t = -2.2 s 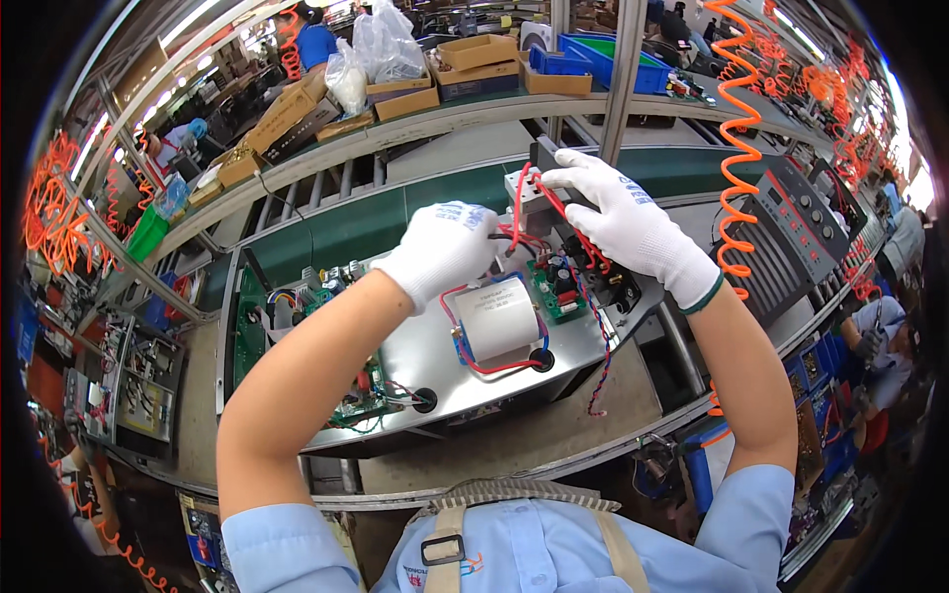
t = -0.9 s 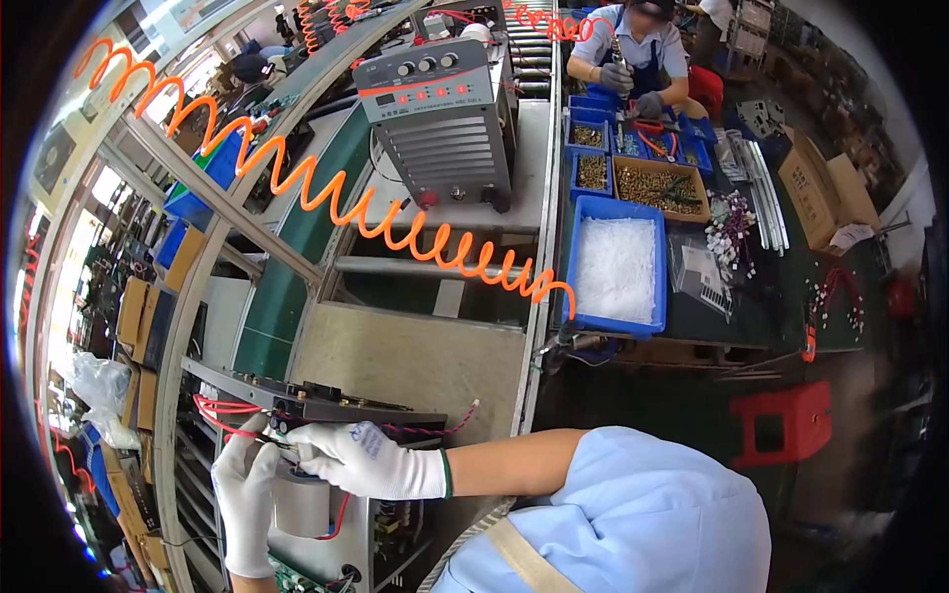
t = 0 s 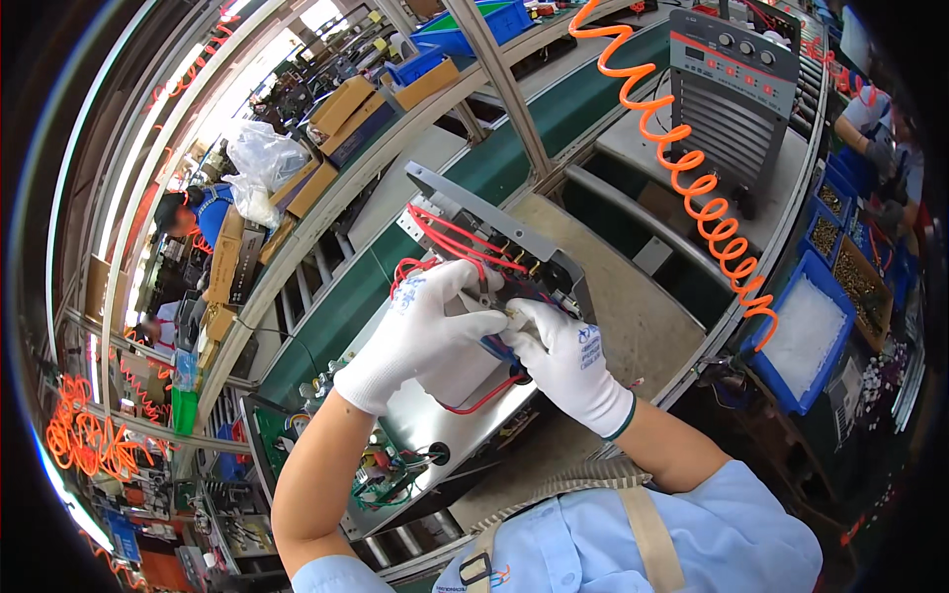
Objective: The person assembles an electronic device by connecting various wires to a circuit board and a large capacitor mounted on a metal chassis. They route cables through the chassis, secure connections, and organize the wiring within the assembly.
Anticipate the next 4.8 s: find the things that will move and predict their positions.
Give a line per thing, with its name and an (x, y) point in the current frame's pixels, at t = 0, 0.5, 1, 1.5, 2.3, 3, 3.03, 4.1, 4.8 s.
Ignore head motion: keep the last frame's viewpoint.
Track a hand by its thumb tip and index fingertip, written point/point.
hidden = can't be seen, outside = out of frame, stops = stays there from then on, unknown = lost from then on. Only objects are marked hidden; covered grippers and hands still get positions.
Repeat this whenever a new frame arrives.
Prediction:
red and blue twisted wire: (540, 292) (540, 292) (540, 292) (540, 292) (526, 293) (251, 427) (255, 424) (532, 191) (522, 199)
thick red wire with metal lug: (445, 245) (440, 244) (440, 239) (449, 237) (387, 269) hidden hidden hidden hidden
left hand: (499, 319)/(492, 296) (505, 304)/(498, 299) (507, 312)/(501, 303) (513, 310)/(506, 299) (355, 323)/(341, 269) (238, 494)/(213, 459) (233, 497)/(209, 464) (415, 298)/(440, 265) (432, 286)/(454, 246)
right hand: (511, 336)/(514, 302) (633, 317)/(650, 255) (567, 323)/(575, 264) (579, 317)/(574, 264) (628, 331)/(592, 256) (252, 451)/(267, 450) (251, 448)/(267, 446) (452, 283)/(461, 276) (448, 303)/(448, 300)

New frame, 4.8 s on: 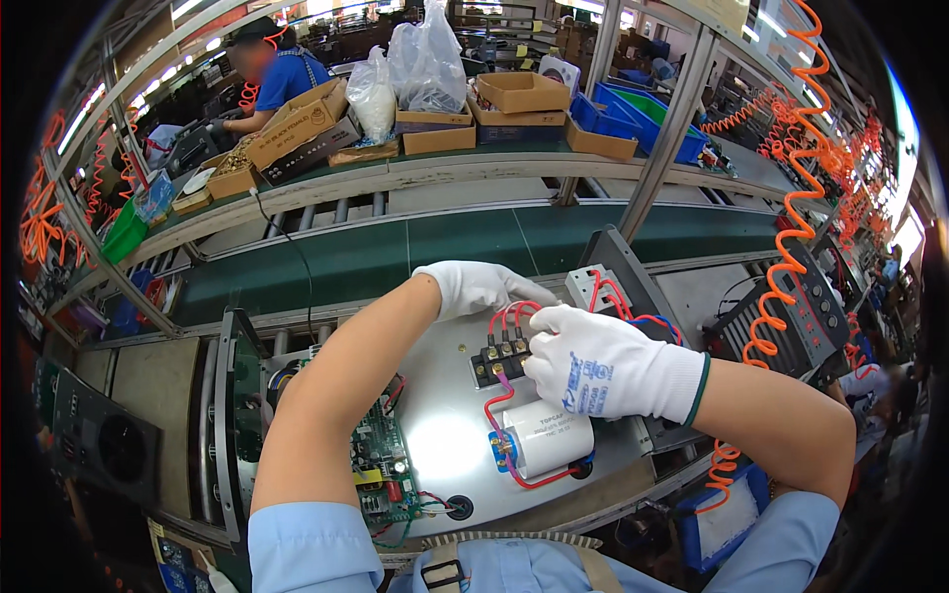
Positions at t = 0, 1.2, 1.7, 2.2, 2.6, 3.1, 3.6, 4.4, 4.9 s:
red and blue twisted wire: (648, 319) (425, 298) (436, 296) hidden hidden hidden hidden (425, 295) (425, 295)
left hand: (510, 328)/(546, 305) (293, 285)/(297, 276) (282, 272)/(294, 257) (289, 309)/(289, 295) (272, 316)/(283, 281) (274, 317)/(285, 288) (275, 318)/(287, 287) (237, 367)/(237, 320) (248, 473)/(246, 475)
right hand: (558, 372)/(558, 368) (584, 329)/(577, 316) (621, 169)/(631, 110) (314, 305)/(316, 303) (386, 339)/(390, 337) (383, 340)/(380, 333) (379, 337)/(375, 331) (567, 318)/(549, 210) (637, 367)/(636, 321)

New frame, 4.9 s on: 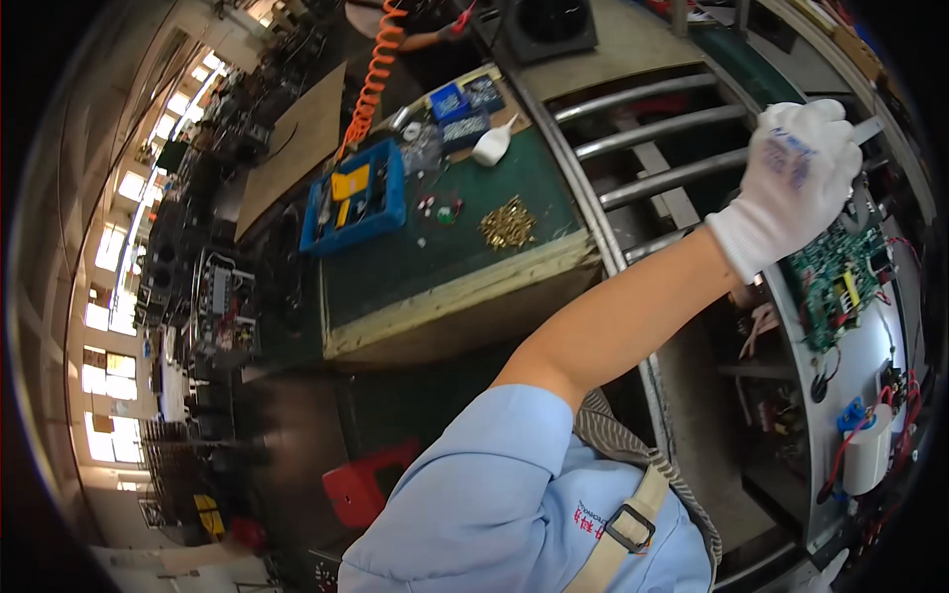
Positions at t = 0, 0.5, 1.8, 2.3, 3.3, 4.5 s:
red and black wire with ferrite ring: (443, 206) (443, 206) (433, 171) (481, 204) (762, 439) (844, 241)
left hand: (849, 160)/(839, 155) (434, 238)/(421, 235) (415, 233)/(420, 235) (403, 242)/(406, 240) (675, 274)/(692, 276) (857, 387)/(862, 379)
right hand: (830, 524)/(861, 511) (769, 444)/(811, 437) (418, 175)/(418, 188) (508, 182)/(491, 182) outside/(805, 574) (881, 441)/(879, 450)

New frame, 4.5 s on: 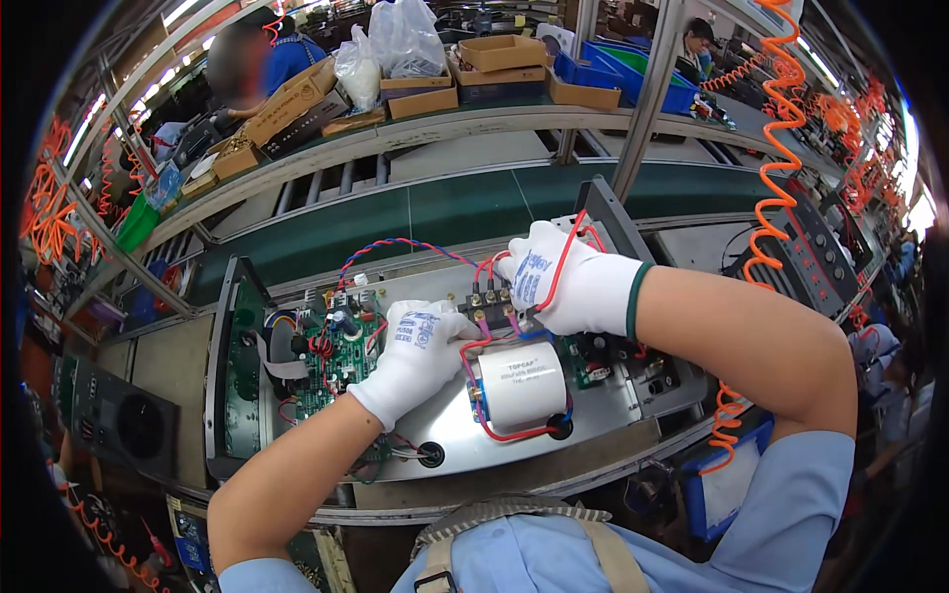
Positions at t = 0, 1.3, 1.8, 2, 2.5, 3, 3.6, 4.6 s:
red and black wire with ferrite ring: (334, 348) (392, 343) (407, 340) (402, 348) (438, 330) (399, 345) (364, 358) hidden
thick red wire with metal lug: (565, 255) (547, 194) (536, 193) (537, 193) (561, 184) (542, 188) (568, 258) (568, 258)
left hand: (472, 348)/(467, 339) (538, 335)/(537, 317) (556, 349)/(551, 345) (554, 352)/(551, 345) (557, 355)/(548, 348) (560, 355)/(544, 351) (336, 451)/(333, 425) (547, 538)/(556, 511)
right hand: (538, 306)/(549, 302) (533, 268)/(533, 263) (528, 242)/(519, 246) (530, 241)/(522, 243) (540, 230)/(536, 238) (534, 242)/(522, 233) (423, 372)/(432, 349) (710, 466)/(711, 458)

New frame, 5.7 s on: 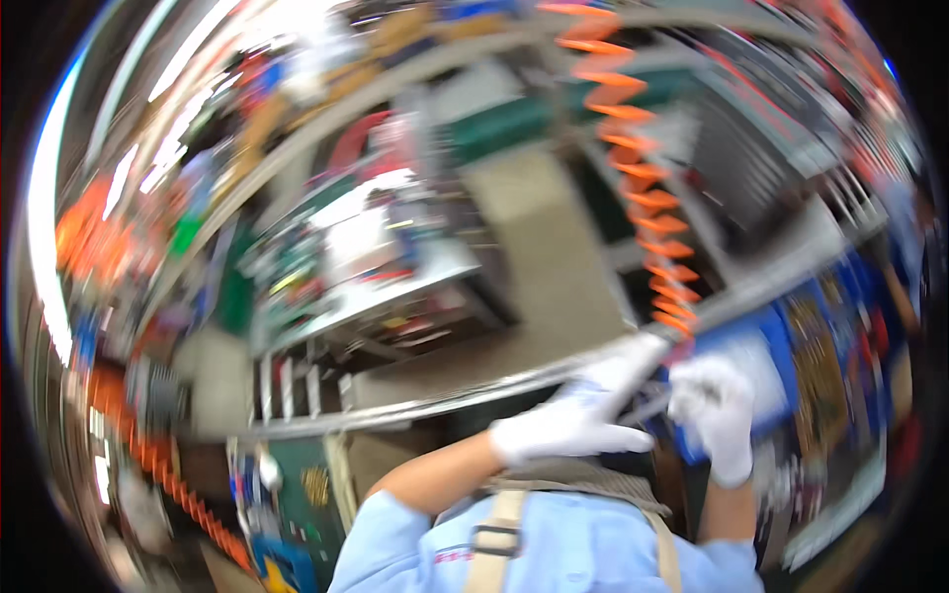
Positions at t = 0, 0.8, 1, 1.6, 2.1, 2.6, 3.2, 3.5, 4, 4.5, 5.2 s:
red and black wire with ferrite ring: hidden (304, 285) (304, 285) hidden hidden (339, 284) (331, 274) (326, 284) (324, 279) (308, 284) (312, 300)
bunch of white cable ties: (652, 403) (338, 393) (276, 359) hidden hidden (270, 287) (268, 289) (244, 349) (276, 374) (291, 371) (291, 378)
single white cable tie: hidden (308, 337) (311, 332) hidden hidden (335, 286) (328, 291) (317, 288) hidden hidden (309, 308)
left hand: (638, 438)/(657, 364) (371, 391)/(376, 368) (327, 354)/(327, 325) (315, 285)/(327, 268) (350, 292)/(354, 277) (348, 308)/(344, 290) (334, 306)/(336, 281) (307, 338)/(302, 299) (332, 362)/(322, 325) (347, 350)/(334, 318) (334, 343)/(325, 320)
right hand: (681, 388)/(680, 373) (337, 347)/(331, 335) (337, 333)/(335, 319) (373, 278)/(360, 293) (412, 314)/(405, 300) (353, 302)/(353, 294) (338, 297)/(344, 293) (341, 304)/(348, 281) (332, 292)/(341, 267) (326, 295)/(331, 285) (323, 313)/(336, 302)

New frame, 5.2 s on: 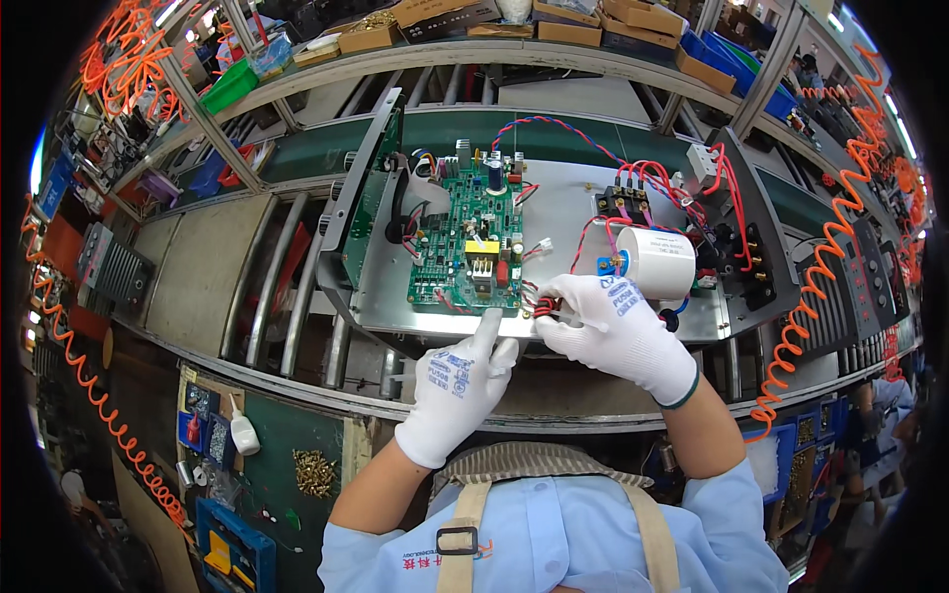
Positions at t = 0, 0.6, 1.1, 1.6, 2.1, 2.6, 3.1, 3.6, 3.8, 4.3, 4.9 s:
red and black wire with ferrite ring: (550, 302) (531, 303) (531, 296) (531, 296) (531, 296) (531, 296) (531, 296) (531, 296) (531, 296) (531, 296) (516, 297)
bunch of white cable ties: (406, 377) (387, 364) (514, 404) (507, 352) (492, 341) (519, 361) (544, 380) (518, 394) (507, 400) (479, 414) (443, 339)
single white cable tie: (529, 307) (527, 307) (517, 329) (537, 316) (529, 323) (540, 316) (544, 314) (528, 309) (510, 350) (510, 350) (486, 358)
left hand: (505, 352)/(496, 314) (477, 352)/(482, 322) (519, 377)/(523, 348) (522, 330)/(523, 309) (529, 335)/(519, 340) (538, 335)/(523, 328) (536, 370)/(551, 330) (509, 344)/(504, 352) (523, 390)/(530, 384) (502, 396)/(521, 386) (446, 365)/(463, 340)
right hand: (546, 321)/(555, 309) (544, 308)/(537, 303) (524, 336)/(523, 316) (545, 324)/(544, 306) (554, 325)/(538, 307) (556, 337)/(553, 320) (556, 305)/(558, 292) (541, 295)/(554, 282) (553, 378)/(536, 339) (548, 378)/(532, 361) (512, 288)/(492, 279)

